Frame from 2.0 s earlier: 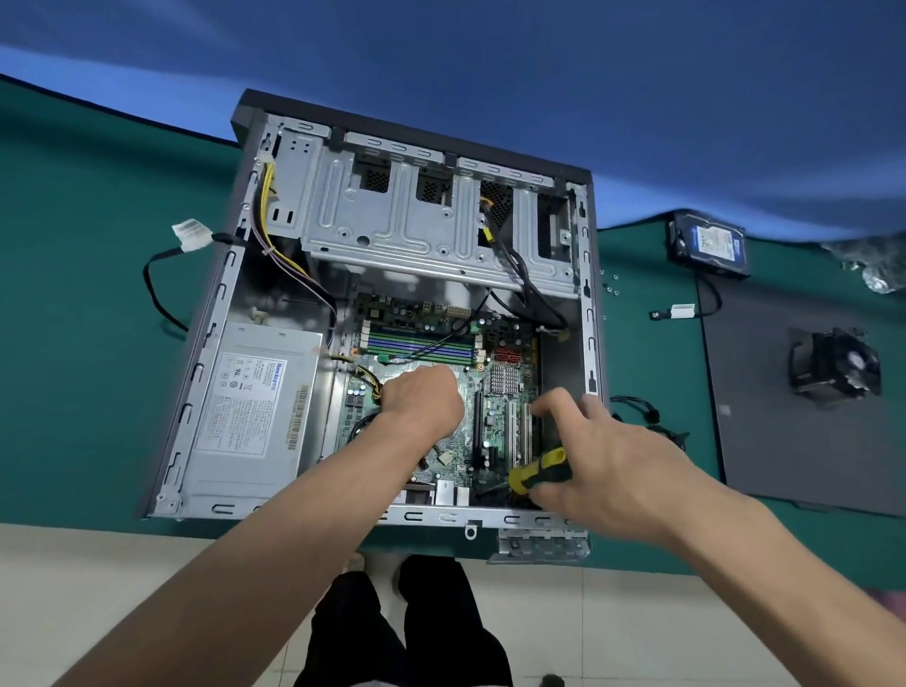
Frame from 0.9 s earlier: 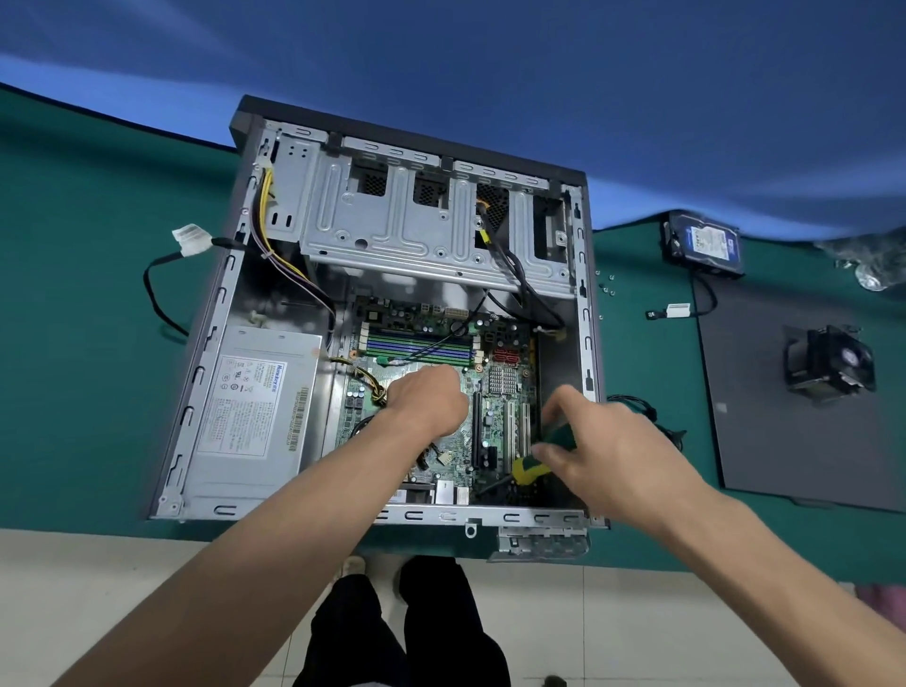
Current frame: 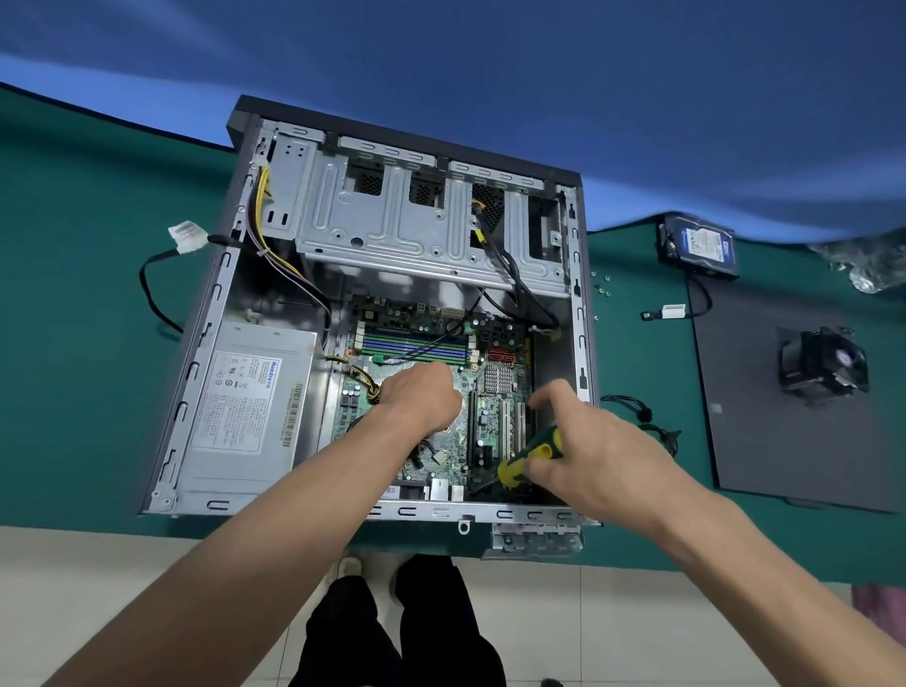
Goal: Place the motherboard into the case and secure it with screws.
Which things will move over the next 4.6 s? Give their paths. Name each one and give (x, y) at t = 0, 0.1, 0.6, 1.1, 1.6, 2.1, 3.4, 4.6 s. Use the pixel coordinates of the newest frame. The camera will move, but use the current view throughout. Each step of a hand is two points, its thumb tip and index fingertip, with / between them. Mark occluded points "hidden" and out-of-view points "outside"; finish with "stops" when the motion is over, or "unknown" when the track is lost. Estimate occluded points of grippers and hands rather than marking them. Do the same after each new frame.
yellow and green screwdriver: (512, 472) (514, 471) (520, 478) (519, 481) (516, 476) (501, 474) (616, 327) (604, 320)
left hand: (444, 388)/(437, 405) (445, 388)/(437, 404) (443, 386)/(435, 403) (441, 385)/(433, 402) (442, 382)/(432, 399) (441, 381)/(430, 399) (583, 303)/(601, 296) (576, 299)/(596, 291)
right hand: (509, 444)/(532, 404) (512, 421)/(543, 412) (516, 433)/(541, 429) (520, 439)/(544, 431) (502, 430)/(543, 438) (502, 445)/(522, 439) (603, 329)/(604, 341) (598, 321)/(598, 331)

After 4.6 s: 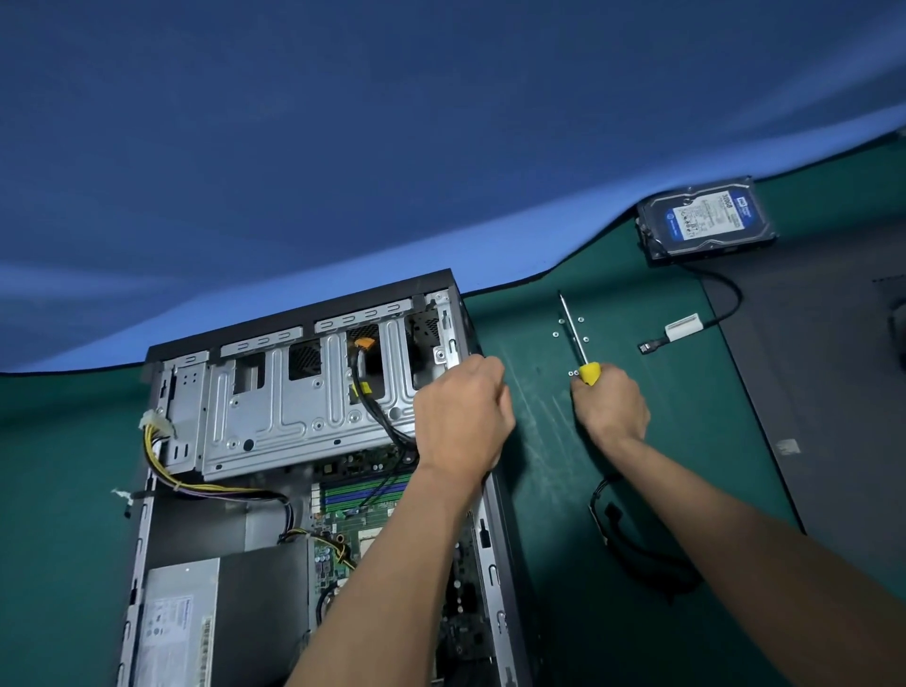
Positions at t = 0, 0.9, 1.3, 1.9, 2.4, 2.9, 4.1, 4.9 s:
yellow and green screwdriver: (589, 373) (503, 396) (402, 443) (357, 543) (375, 574) (362, 562) (414, 619) (464, 652)
small silver screw: hidden hidden hidden (255, 526) (286, 542) (321, 541) (368, 648) hidden
left hand: (488, 408)/(486, 409) (448, 383)/(449, 446) (295, 439)/(318, 444) (259, 505)/(279, 496) (296, 514)/(320, 508) (343, 511)/(368, 499) (361, 519)/(371, 546) (382, 519)/(374, 553)
right hand: (581, 378)/(587, 387) (451, 408)/(449, 435) (384, 467)/(384, 458) (328, 564)/(356, 512) (344, 594)/(377, 576) (375, 560)/(382, 554) (413, 608)/(428, 606) (465, 634)/(476, 619)

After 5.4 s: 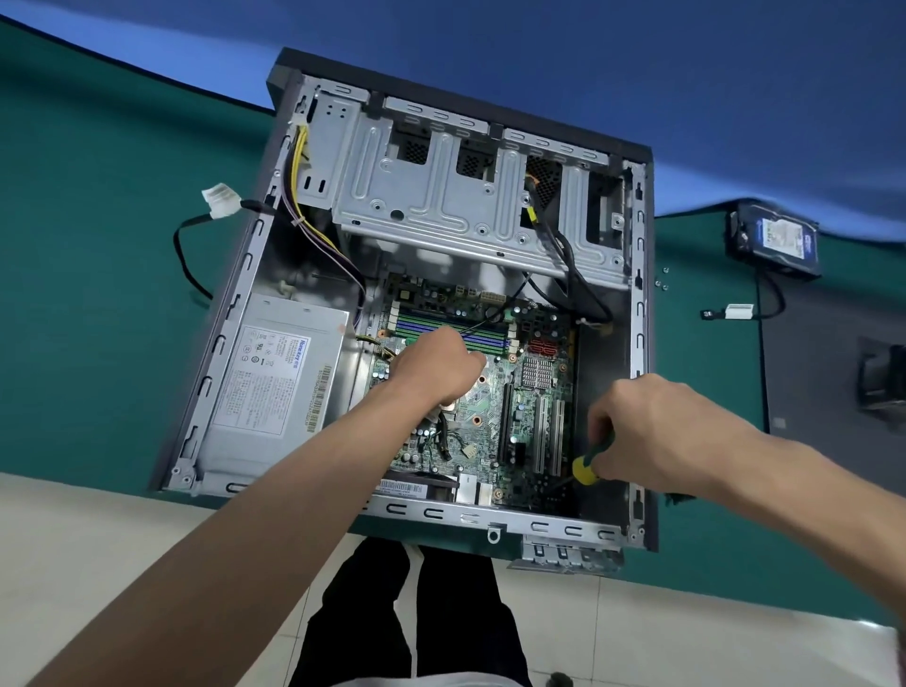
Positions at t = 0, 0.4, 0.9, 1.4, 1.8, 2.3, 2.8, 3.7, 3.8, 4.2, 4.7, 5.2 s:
yellow and green screwdriver: (585, 469) (573, 474) (577, 480) (570, 473) (573, 480) (575, 491) (579, 484) (576, 476) (574, 477) (573, 464) (577, 473) (576, 476)
left hand: (475, 352)/(465, 378) (476, 356)/(468, 385) (477, 359)/(471, 386) (477, 359)/(472, 386) (475, 365)/(468, 389) stops
right hand: (594, 461)/(605, 451) (571, 444)/(589, 442) (555, 437)/(597, 431) (566, 430)/(597, 434) (572, 458)/(589, 434) (565, 450)/(584, 438) (578, 422)/(587, 418) (573, 425)/(587, 416) (558, 430)/(585, 408) (569, 426)/(578, 397) (564, 443)/(573, 404) (553, 436)/(573, 397)

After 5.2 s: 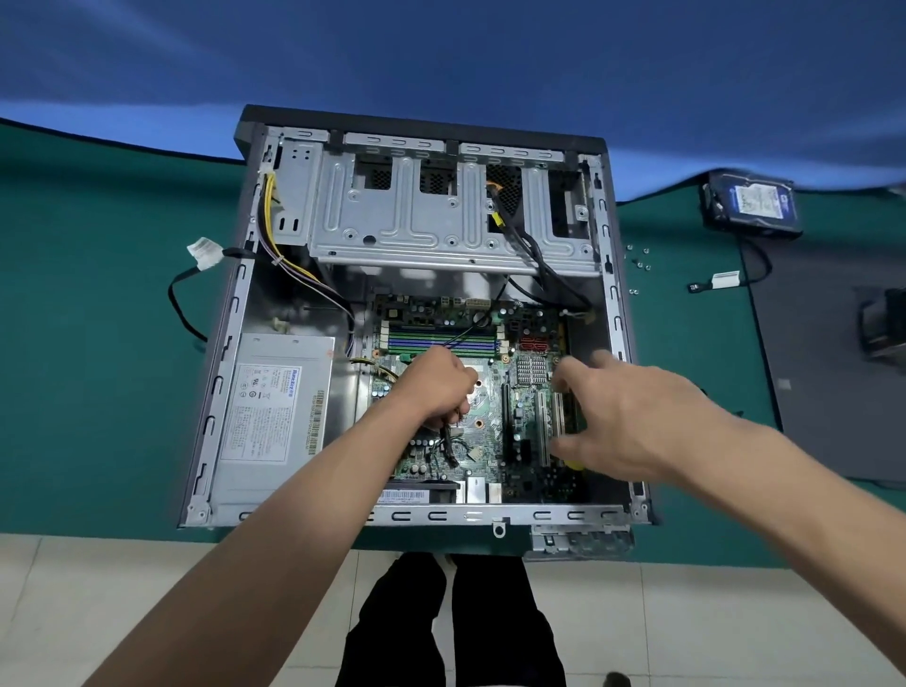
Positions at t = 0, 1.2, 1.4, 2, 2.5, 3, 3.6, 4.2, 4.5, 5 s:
yellow and green screwdriver: (572, 462) (572, 461) (563, 470) (622, 397) (671, 337) (714, 285) (649, 282) (719, 228) (685, 207) (509, 242)
left hand: (466, 377)/(469, 393) (465, 380)/(467, 395) (466, 380)/(468, 395) (467, 377)/(470, 393) (491, 347)/(488, 371) (620, 239)/(625, 254) (607, 243)/(620, 250) (620, 195)/(623, 239) (612, 198)/(648, 242) (403, 225)/(421, 242)
right hand: (544, 426)/(560, 386) (571, 407)/(569, 403) (571, 430)/(555, 404) (572, 444)/(573, 433) (659, 353)/(701, 353) (688, 292)/(693, 301) (642, 287)/(641, 297) (674, 231)/(680, 239) (633, 210)/(632, 236) (495, 263)/(496, 249)

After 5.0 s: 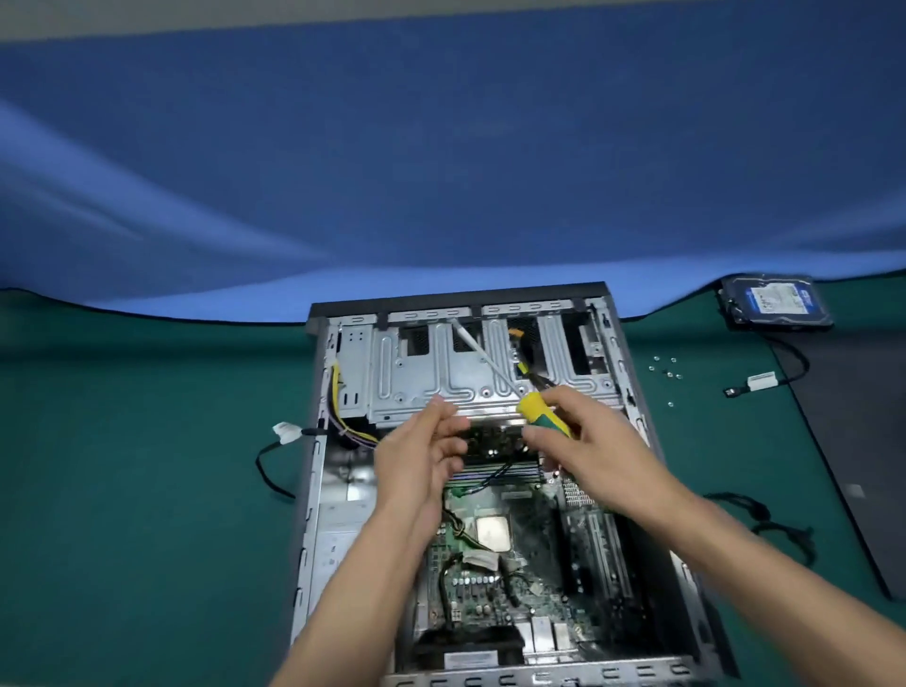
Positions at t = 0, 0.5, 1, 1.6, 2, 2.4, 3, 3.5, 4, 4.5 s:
yellow and green screwdriver: (532, 408) (524, 473) (520, 480) (508, 465) (532, 450) (565, 446) (496, 485) (475, 481) (465, 485) (473, 491)
small silver screw: hidden (414, 439) (410, 440) (408, 434) (436, 425) (466, 430) hidden hidden hidden hidden
left hand: (441, 398)/(458, 410) (402, 421)/(432, 415) (405, 425)/(436, 421) (400, 423)/(432, 419) (430, 412)/(463, 410) (408, 427)/(449, 447) (405, 452)/(397, 487) (382, 452)/(386, 463) (384, 451)/(389, 464) (386, 452)/(395, 459)
right hand: (523, 428)/(522, 414) (514, 485)/(509, 446) (508, 494)/(505, 473) (551, 478)/(545, 444) (563, 454)/(576, 461) (602, 444)/(611, 452) (518, 475)/(529, 477) (490, 474)/(505, 471) (471, 475)/(489, 467) (488, 483)/(503, 480)

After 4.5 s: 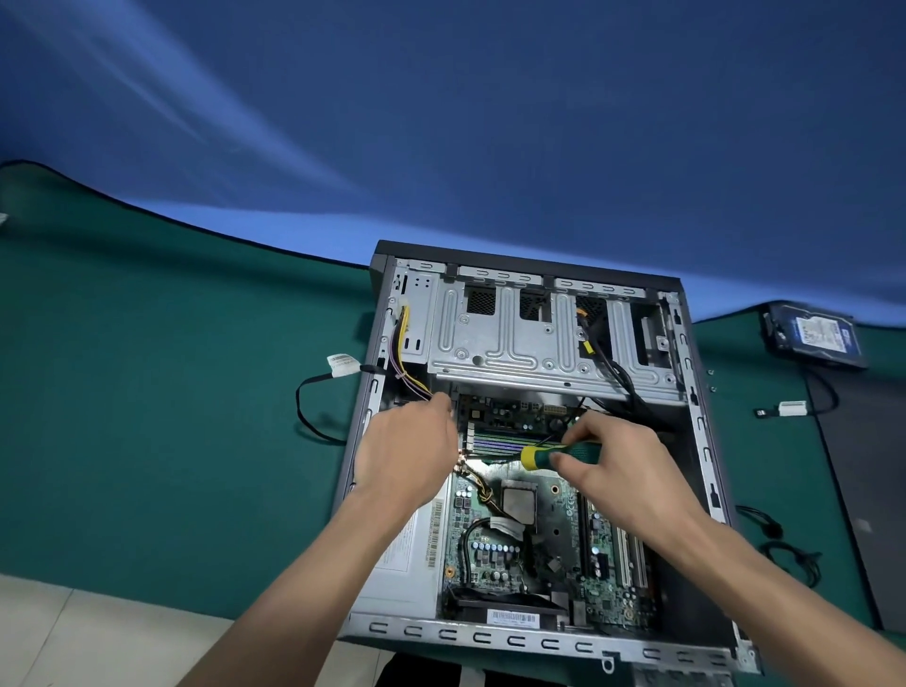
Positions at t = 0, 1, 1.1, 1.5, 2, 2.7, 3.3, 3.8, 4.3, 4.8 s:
yellow and green screwdriver: (531, 458) (611, 422) (605, 424) (599, 430) (606, 430) (604, 431) (584, 457) (536, 469) (519, 463) (476, 436)
small silver screw: hidden (488, 385) (482, 388) (480, 395) (479, 393) (484, 396) (471, 431) (462, 455) hidden hidden
left hand: (443, 404)/(445, 413) (458, 378)/(489, 394) (462, 379)/(484, 390) (480, 394)/(490, 391) (478, 398)/(492, 386) (483, 388)/(501, 387) (426, 402)/(444, 410) (440, 407)/(447, 408) stops
right hand: (547, 453)/(565, 451) (662, 430)/(675, 432) (654, 431)/(664, 432) (648, 437)/(658, 438) (658, 436)/(665, 438) (642, 432)/(646, 444) (621, 455)/(628, 464) (561, 470)/(570, 472) (536, 460)/(551, 460) (474, 420)/(480, 394)

